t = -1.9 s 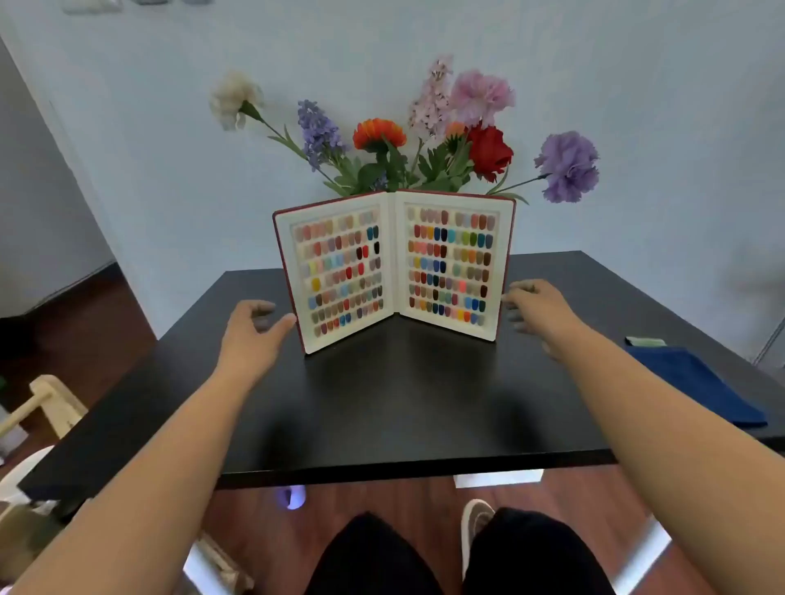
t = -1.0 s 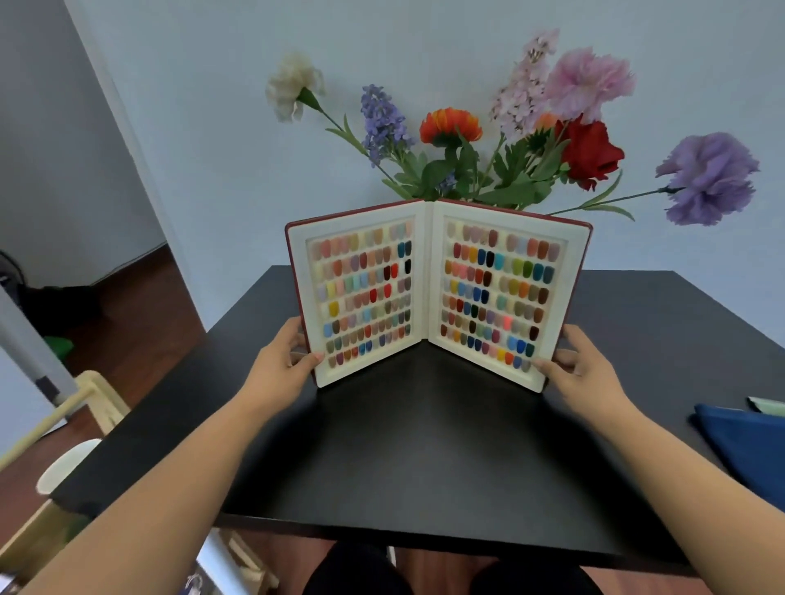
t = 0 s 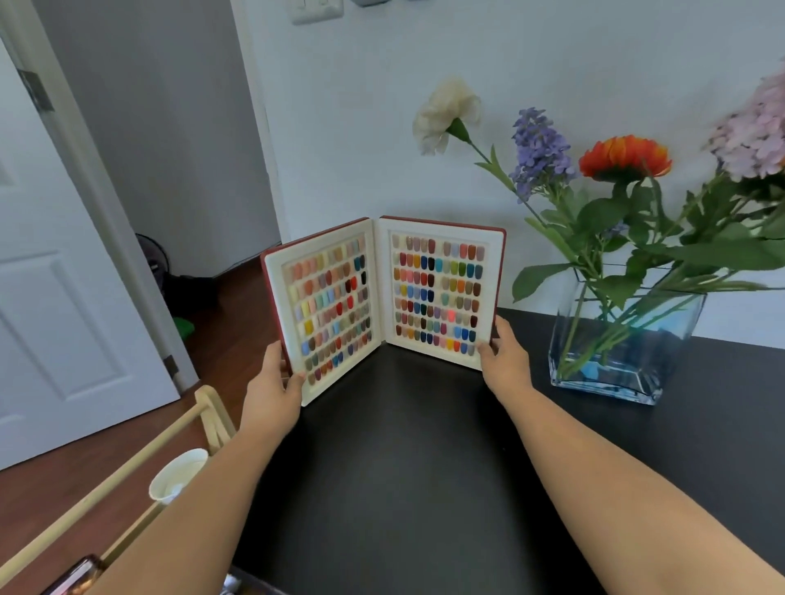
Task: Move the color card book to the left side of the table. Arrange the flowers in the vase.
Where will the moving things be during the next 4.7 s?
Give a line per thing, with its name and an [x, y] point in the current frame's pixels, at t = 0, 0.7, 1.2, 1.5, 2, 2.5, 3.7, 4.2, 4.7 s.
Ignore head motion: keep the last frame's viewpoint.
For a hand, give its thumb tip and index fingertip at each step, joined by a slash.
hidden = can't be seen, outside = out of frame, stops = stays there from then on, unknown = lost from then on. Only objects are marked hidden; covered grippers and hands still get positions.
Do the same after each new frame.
nail color card book: [381, 301] [434, 260] [452, 254] [454, 253] [517, 254] stops
cream white carnation: [446, 118] [446, 118] [446, 118] [446, 118] [446, 118] [446, 118] [461, 95] outside outside
left hand: [303, 373]/[286, 340] [365, 312]/[359, 296] [380, 304]/[376, 289] [386, 307]/[357, 284] [472, 290]/[465, 273] [594, 280]/[599, 266] [553, 226]/[536, 207] [582, 184]/[585, 149] [605, 181]/[614, 145]
right hand: [480, 342]/[488, 315] [512, 318]/[517, 308] [524, 325]/[531, 307] [506, 331]/[537, 315] [575, 362]/[558, 354] outside outside outside [778, 117]/[773, 109]

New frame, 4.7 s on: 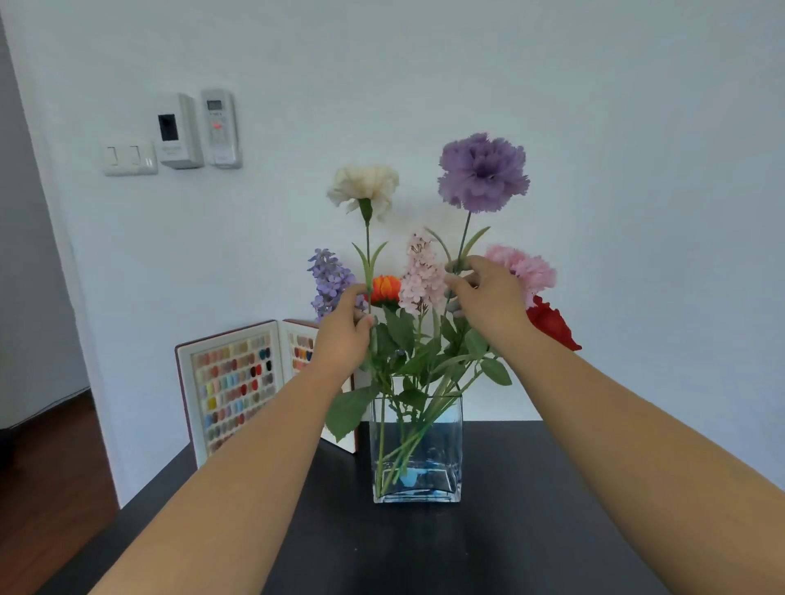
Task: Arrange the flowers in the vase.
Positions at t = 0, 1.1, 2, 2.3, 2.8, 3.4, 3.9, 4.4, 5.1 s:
cream white carnation: [364, 191] [359, 120] [385, 166] [394, 217] [348, 140] [385, 82] [361, 86] [398, 159] [412, 243]
purple carnation: [483, 173] [461, 203] [472, 203] [474, 204] [525, 134] [528, 63] [556, 90] [500, 161] [465, 249]
left hand: [369, 314]/[370, 288] [349, 265]/[363, 248] [330, 285]/[343, 283] [320, 306]/[334, 306] [359, 280]/[370, 273] [409, 250]/[421, 241] [398, 252]/[409, 240] [403, 293]/[417, 285] [413, 354]/[419, 352]
right hand: [449, 275]/[447, 269] [443, 296]/[440, 294] [448, 300]/[442, 296] [450, 300]/[444, 296] [474, 250]/[467, 244] [498, 218]/[484, 209] [501, 232]/[488, 221] [467, 272]/[456, 265] [444, 337]/[432, 332]

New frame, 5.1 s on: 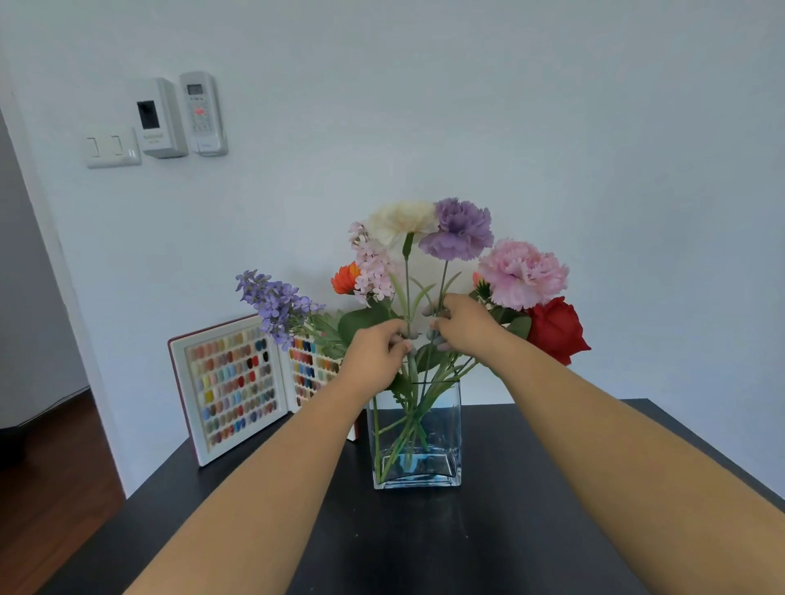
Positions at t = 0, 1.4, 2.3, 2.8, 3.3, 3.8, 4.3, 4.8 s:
cream white carnation: [402, 224] [422, 238] [411, 235] [376, 229] [375, 229] [376, 234] [380, 237] [413, 238]
purple carnation: [457, 229] [462, 247] [450, 247] [420, 236] [419, 233] [422, 236] [428, 235] [467, 248]
pink carnation: [522, 274] [522, 274] [513, 264] [469, 190] [442, 191] [455, 214] [479, 233] [510, 253]
red rose: [556, 330] [556, 330] [546, 322] [518, 233] [480, 226] [479, 255] [480, 278] [519, 304]
left hand: [407, 340]/[414, 338] [421, 343]/[416, 362] [413, 343]/[410, 357] [407, 333]/[404, 351] [413, 332]/[409, 351] [417, 337]/[418, 341] [418, 334]/[407, 352] [435, 345]/[429, 354]
right hand: [439, 321]/[427, 317] [430, 323]/[424, 321] [461, 351]/[460, 360] [451, 303]/[452, 295] [447, 305]/[453, 290] [439, 331]/[453, 308] [434, 345]/[447, 337] [443, 361]/[458, 355]

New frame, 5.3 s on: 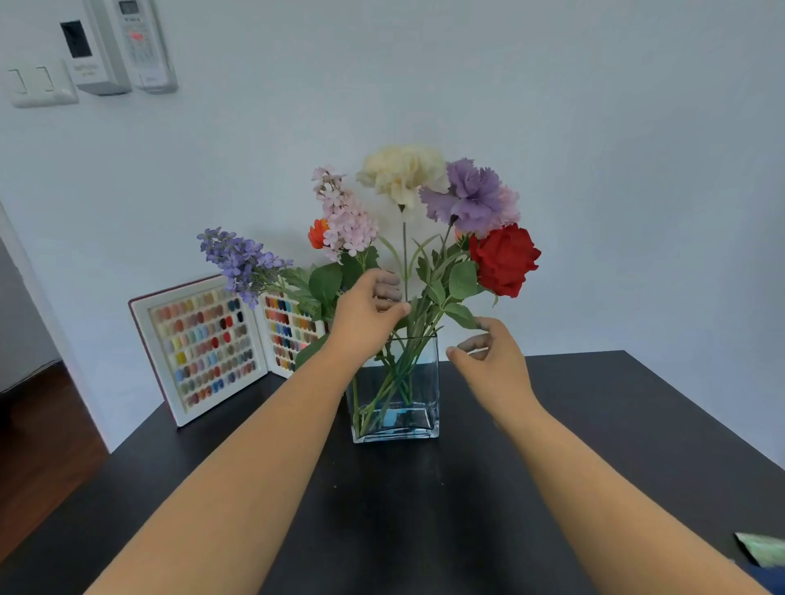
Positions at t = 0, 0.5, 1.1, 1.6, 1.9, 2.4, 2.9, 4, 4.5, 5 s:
lavender-blue flower spike: [239, 260] [239, 260] [263, 232] [289, 206] [262, 217] [307, 183] [291, 184] [339, 211] [332, 211] [340, 225]
pale pink flower spike: [345, 215] [345, 215] [345, 215] [333, 216] [341, 217] [382, 152] [411, 120] [363, 171] [364, 179] [370, 218]
left hand: [407, 304]/[399, 283] [300, 314]/[293, 310] [312, 293]/[311, 282] [315, 281]/[318, 261] [316, 282]/[303, 271] [320, 263]/[319, 251] [311, 266]/[310, 254] [350, 268]/[354, 259] [351, 277]/[353, 266] [354, 281]/[354, 266]
right hand: [449, 347]/[466, 319] [410, 345]/[415, 337] [351, 282]/[359, 243] [361, 285]/[362, 263] [369, 282]/[371, 273] [395, 244]/[377, 234] [406, 227]/[394, 213] [390, 243]/[397, 235] [382, 252]/[384, 242] [388, 275]/[384, 267]

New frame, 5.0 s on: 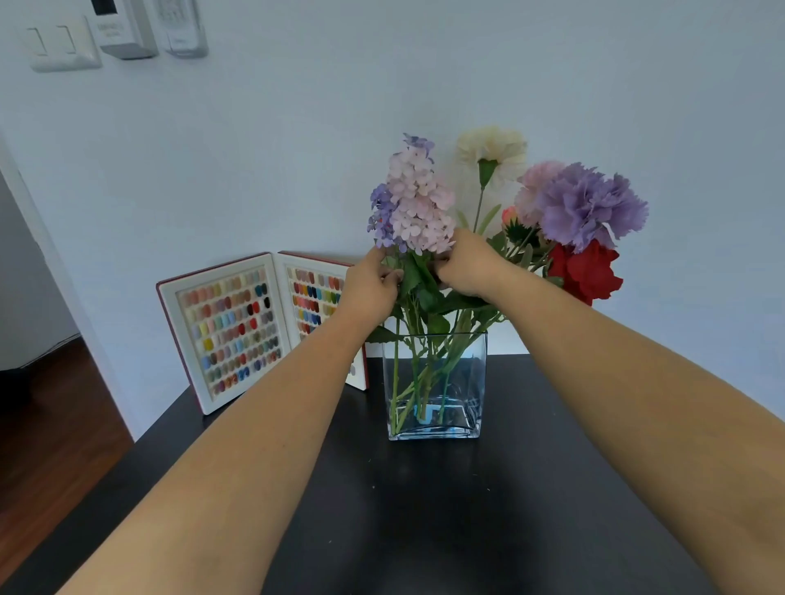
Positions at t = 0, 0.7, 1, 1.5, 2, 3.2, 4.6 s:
cream white carnation: [491, 153] [491, 153] [491, 153] [491, 153] [491, 153] hidden [387, 164]
purple carnation: [591, 206] [591, 206] [591, 206] [591, 206] [591, 206] [427, 146] [526, 152]
pink carnation: [537, 189] [537, 189] [537, 189] [537, 189] [537, 189] hidden [426, 153]
red rose: [585, 271] [585, 271] [585, 271] [585, 271] [585, 271] [468, 193] [541, 223]
lavender-blue flower spike: [386, 209] [413, 198] [438, 199] [426, 192] [426, 192] [348, 192] [436, 198]
pale pink flower spike: [421, 201] [467, 198] [491, 206] [490, 201] [490, 201] [390, 194] [479, 214]
left hand: [396, 269]/[396, 253] [404, 276]/[406, 261] [414, 276]/[417, 250] [387, 277]/[392, 264] [415, 268]/[412, 257] [384, 284]/[369, 254] [417, 277]/[413, 252]
right hand: [436, 265]/[430, 255] [440, 271]/[452, 272] [452, 277]/[455, 279] [540, 337]/[517, 313] [506, 261]/[506, 271] [417, 251]/[416, 254] [455, 270]/[461, 248]

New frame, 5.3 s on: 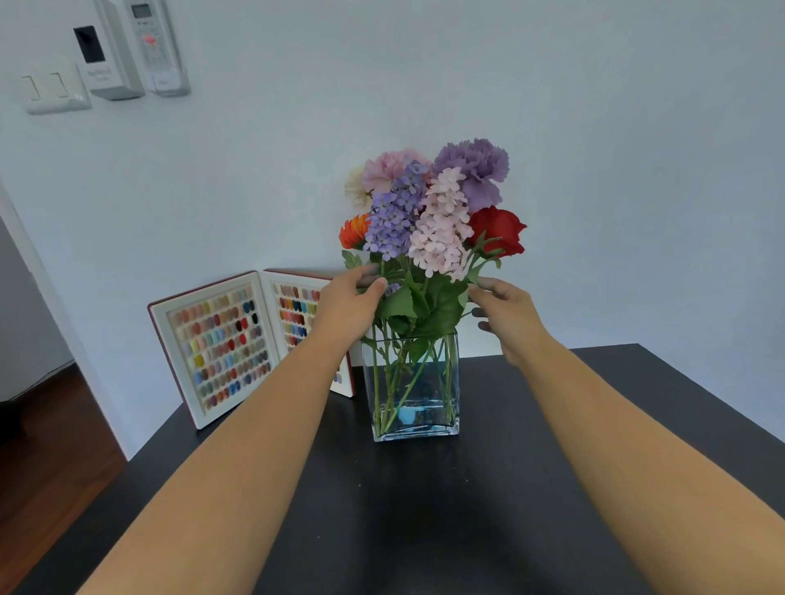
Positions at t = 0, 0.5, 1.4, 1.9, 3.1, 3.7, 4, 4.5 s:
red rose: [495, 232] [499, 235] [506, 245] stops
orange flower: [356, 232] [356, 232] [357, 235] [345, 229] [310, 229] [315, 234] [313, 251] [313, 251]
left hand: [381, 278]/[376, 263] [371, 279]/[375, 275] [375, 273]/[374, 277] [365, 284]/[360, 285] [350, 290]/[346, 292] [344, 291]/[347, 298] [338, 288]/[331, 277] [358, 314]/[363, 308]
right hand: [470, 288]/[466, 282] [474, 290]/[464, 289] [471, 312]/[479, 295] [459, 318]/[467, 301] [468, 326]/[474, 308] [467, 334]/[472, 317] [473, 340]/[478, 323] [511, 354]/[514, 335]

